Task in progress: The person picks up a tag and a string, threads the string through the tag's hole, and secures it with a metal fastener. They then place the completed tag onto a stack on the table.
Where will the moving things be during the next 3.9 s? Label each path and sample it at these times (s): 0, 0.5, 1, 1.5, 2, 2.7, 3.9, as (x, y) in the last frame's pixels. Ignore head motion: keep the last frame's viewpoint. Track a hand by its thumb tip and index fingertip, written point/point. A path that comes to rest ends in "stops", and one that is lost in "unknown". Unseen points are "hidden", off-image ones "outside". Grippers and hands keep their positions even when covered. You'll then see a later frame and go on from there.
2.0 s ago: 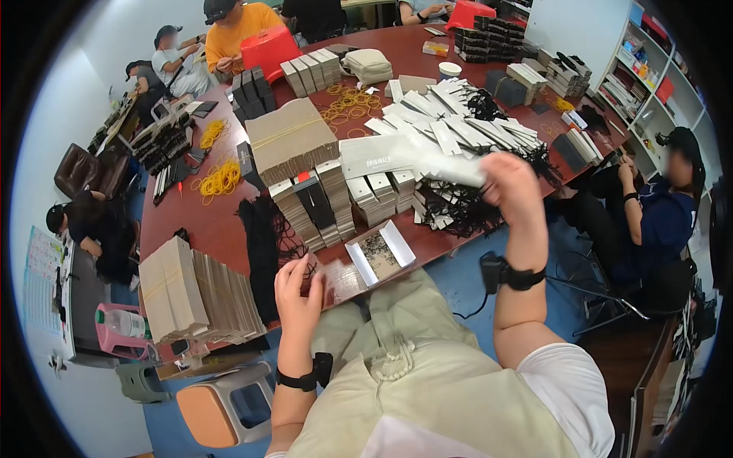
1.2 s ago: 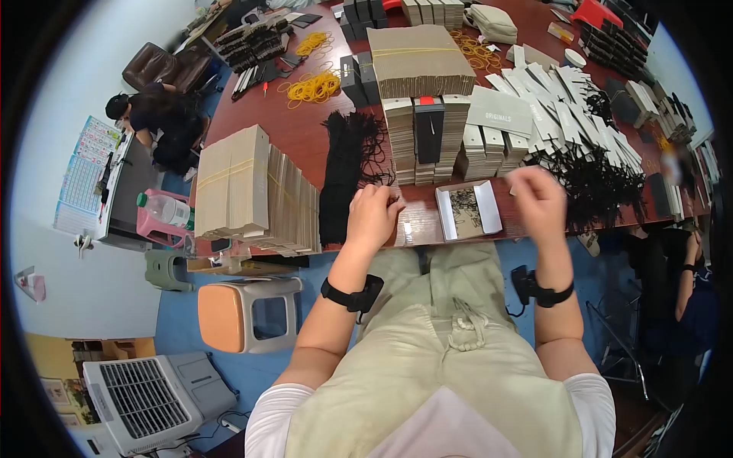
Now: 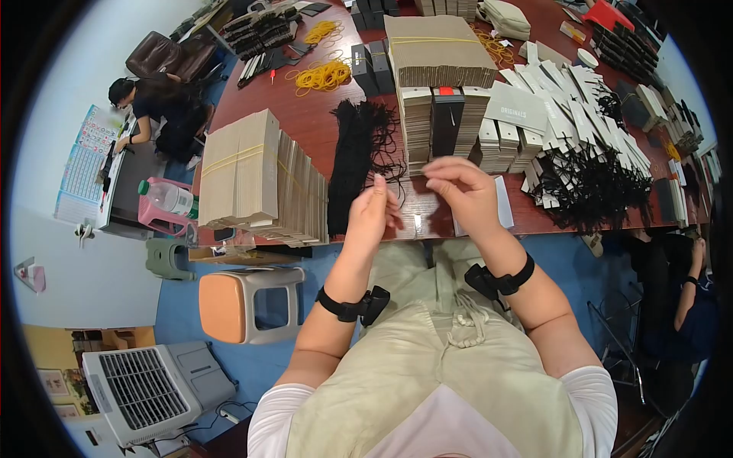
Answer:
black string: (399, 192) (394, 192) (431, 197) (438, 193) stops
small metal safety pin: hidden hidden hidden hidden hidden (460, 185) (446, 196)
left hand: (380, 179)/(395, 200) (357, 159)/(380, 176) (421, 193)/(430, 199) (434, 193)/(440, 188) (442, 194)/(441, 193) (435, 195)/(438, 195) (436, 204)/(440, 200)
right hand: (430, 188)/(427, 182) (467, 269)/(461, 264) (440, 201)/(436, 198) (443, 190)/(438, 185) (456, 193)/(456, 188) (465, 188)/(462, 182) (455, 188)/(450, 189)

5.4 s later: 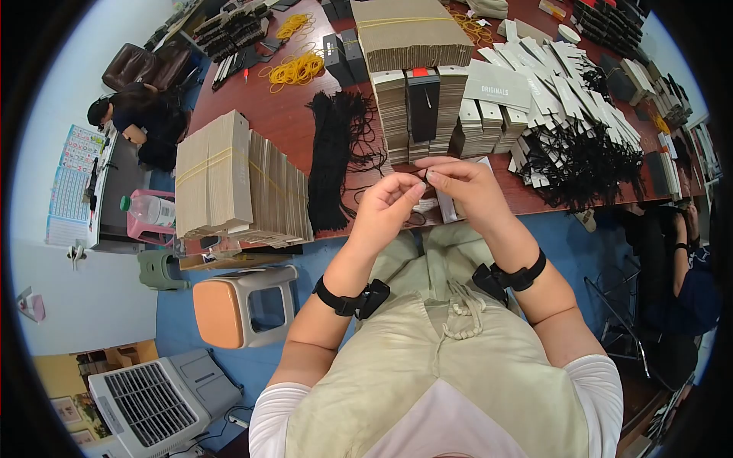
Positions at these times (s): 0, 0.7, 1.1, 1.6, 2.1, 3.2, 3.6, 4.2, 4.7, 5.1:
black string: (424, 177) (412, 202) (424, 181) (424, 174) (422, 176) (413, 175) (414, 187) (413, 191) (418, 193) (420, 193)
small metal safety pin: hidden (426, 195) (422, 190) (417, 183) (415, 181) hidden hidden hidden hidden hidden
left hand: (419, 189)/(422, 188) (396, 202)/(395, 196) (404, 172)/(398, 163) (409, 184)/(408, 182) (409, 192)/(410, 179) (395, 176)/(399, 178) (403, 183)/(408, 188) (409, 187)/(412, 194) (408, 192)/(410, 205) (416, 180)/(424, 169)
right hand: (433, 178)/(424, 174) (429, 194)/(429, 191) (423, 188)/(422, 184) (424, 177)/(429, 179) (426, 181)/(432, 180) (431, 173)/(436, 171) (428, 186)/(421, 171) (423, 190)/(423, 189) (431, 184)/(434, 187) (433, 201)/(436, 194)

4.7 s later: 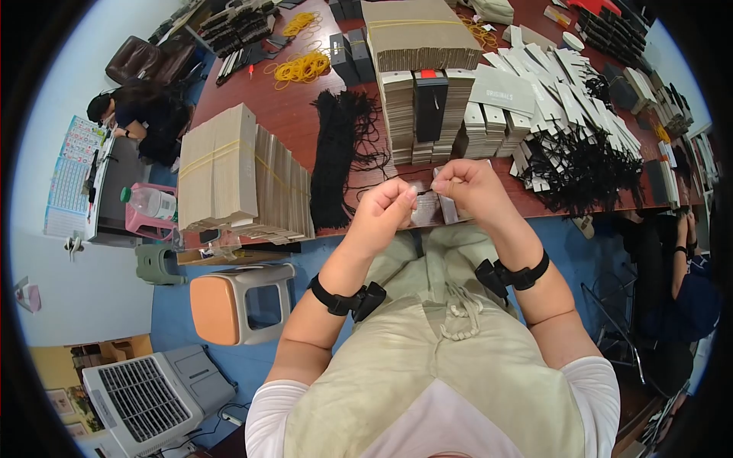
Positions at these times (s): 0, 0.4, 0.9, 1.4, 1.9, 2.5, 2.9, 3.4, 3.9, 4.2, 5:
white ORIGINALS paper tag: (502, 89) (502, 89) (502, 86) (457, 121) (439, 121) (451, 120) (420, 165) (436, 156) (440, 165) (431, 194) (426, 191)
black string: (421, 192) (424, 193) (418, 183) (415, 162) (434, 114) (418, 136) (424, 146) (421, 150) (414, 158) (429, 156) (429, 165)
left hand: (412, 192)/(414, 205) (421, 180)/(428, 170) (411, 177)/(417, 192) (412, 167)/(420, 175) (425, 124)/(432, 135) (410, 148)/(415, 155) (415, 162)/(421, 160) (398, 175)/(406, 174) (375, 177)/(378, 170) (391, 157)/(402, 146) (429, 201)/(426, 161)
right hand: (435, 184)/(438, 188) (436, 201)/(439, 194) (505, 103)/(511, 89) (466, 130)/(471, 123) (437, 137)/(453, 121) (452, 132)/(468, 126) (451, 137)/(441, 123) (446, 115)/(441, 123) (461, 137)/(444, 124) (439, 159)/(424, 143) (439, 168)/(436, 165)

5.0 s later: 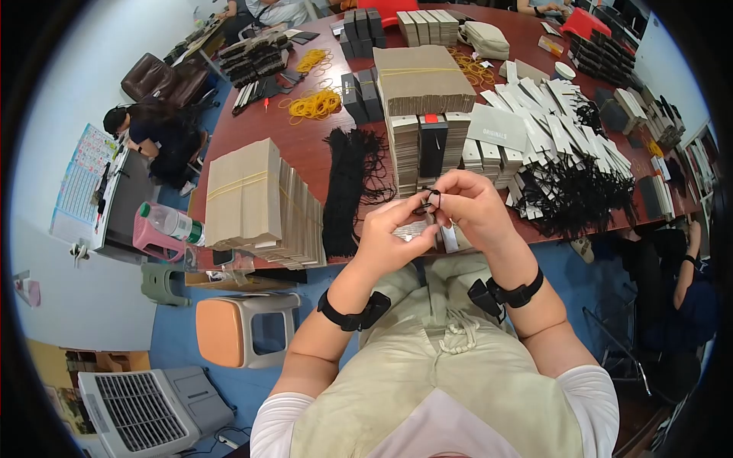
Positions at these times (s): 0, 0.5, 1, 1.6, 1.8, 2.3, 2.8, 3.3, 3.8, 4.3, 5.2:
white ORIGINALS paper tag: (428, 220) (422, 225) (417, 232) (421, 234) (422, 237) (442, 233) (515, 181) hidden hidden hidden hidden
black string: (431, 198) (443, 196) (430, 223) (438, 217) (438, 219) (448, 227) hidden hidden hidden hidden hidden
black string: hidden hidden hidden hidden hidden hidden hidden hidden (402, 208) (424, 215) (422, 233)
left hand: (431, 229)/(429, 194) (425, 234)/(426, 201) (420, 240)/(421, 206) (426, 243)/(430, 209) (427, 244)/(432, 213) (436, 242)/(442, 212) (422, 229)/(426, 202) (379, 217)/(379, 209) (408, 214)/(400, 207) (416, 213)/(412, 209) (399, 210)/(405, 224)
right hand: (439, 200)/(437, 198) (474, 167)/(481, 173) (434, 214)/(437, 219) (428, 224)/(433, 231) (428, 228)/(435, 235) (452, 230)/(457, 238) (555, 190)/(553, 197) (627, 187)/(636, 191) (452, 207)/(454, 204) (434, 203)/(425, 204) (433, 213)/(428, 212)

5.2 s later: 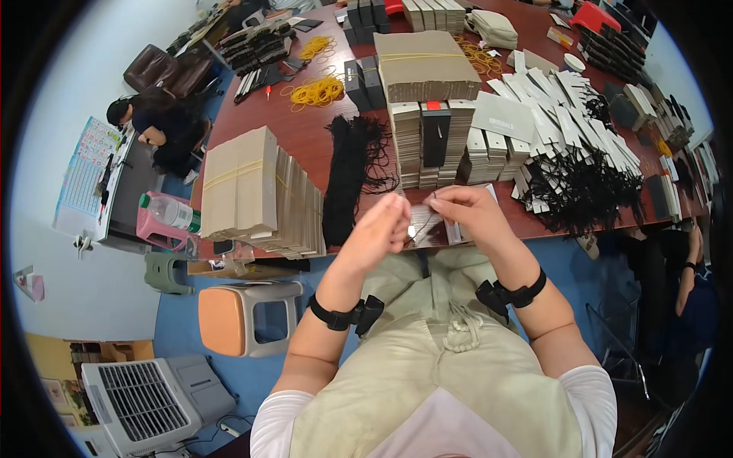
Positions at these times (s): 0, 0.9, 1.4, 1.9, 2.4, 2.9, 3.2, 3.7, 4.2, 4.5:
black string: (424, 224) (423, 199) (429, 195) (428, 202) (436, 207) (435, 204) (435, 204) (436, 207) (426, 224) (429, 218)
small metal safety pin: hidden hidden hidden hidden (446, 200) (443, 203) (441, 203) (438, 210) (435, 217) hidden
left hand: (400, 200)/(406, 215) (411, 201)/(427, 189) (422, 203)/(423, 204) (421, 207)/(422, 208) (428, 212)/(428, 211) (427, 212)/(427, 210) (426, 213)/(427, 210) (428, 213)/(431, 213) (417, 224)/(413, 223) (426, 204)/(423, 195)
right hand: (435, 204)/(430, 203) (430, 202)/(422, 200) (444, 195)/(436, 193) (468, 215)/(465, 211) (451, 201)/(454, 191) (447, 204)/(451, 196) (446, 202)/(449, 195) (438, 208)/(435, 205) (440, 215)/(439, 211) (427, 224)/(429, 220)

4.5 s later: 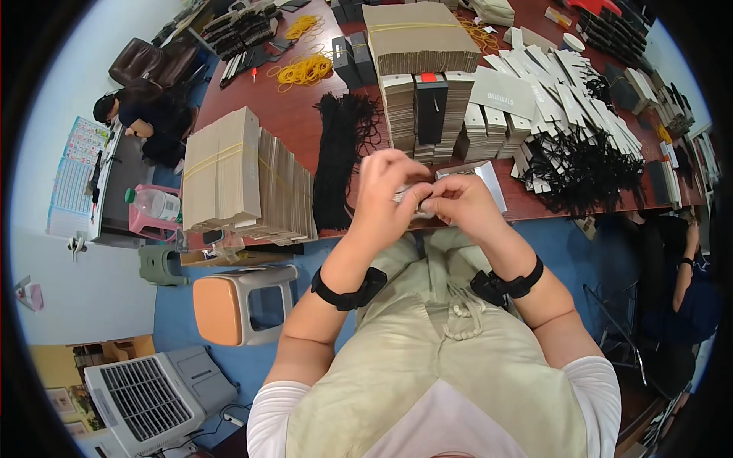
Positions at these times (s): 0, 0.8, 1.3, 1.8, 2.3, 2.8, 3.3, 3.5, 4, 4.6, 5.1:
black string: (425, 198) (453, 173) (457, 174) (457, 185) (456, 191) (420, 194) (420, 195) (421, 195) (420, 200) (439, 192) (429, 198)
left hand: (422, 184)/(419, 174) (418, 199)/(420, 188) (420, 204)/(420, 197) (422, 201)/(421, 196) (413, 185)/(419, 188) (411, 186)/(416, 187) (415, 191)/(415, 190) (414, 192)/(414, 194) (411, 194)/(406, 211) (433, 197)/(441, 208) (425, 199)/(438, 208)
right hand: (424, 205)/(425, 201) (436, 185)/(434, 183) (442, 189)/(446, 183) (436, 194)/(443, 192) (432, 198)/(439, 193) (454, 185)/(452, 186) (432, 198)/(430, 197) (434, 200)/(430, 195) (440, 202)/(438, 202) (447, 197)/(447, 187) (502, 107)/(504, 94)

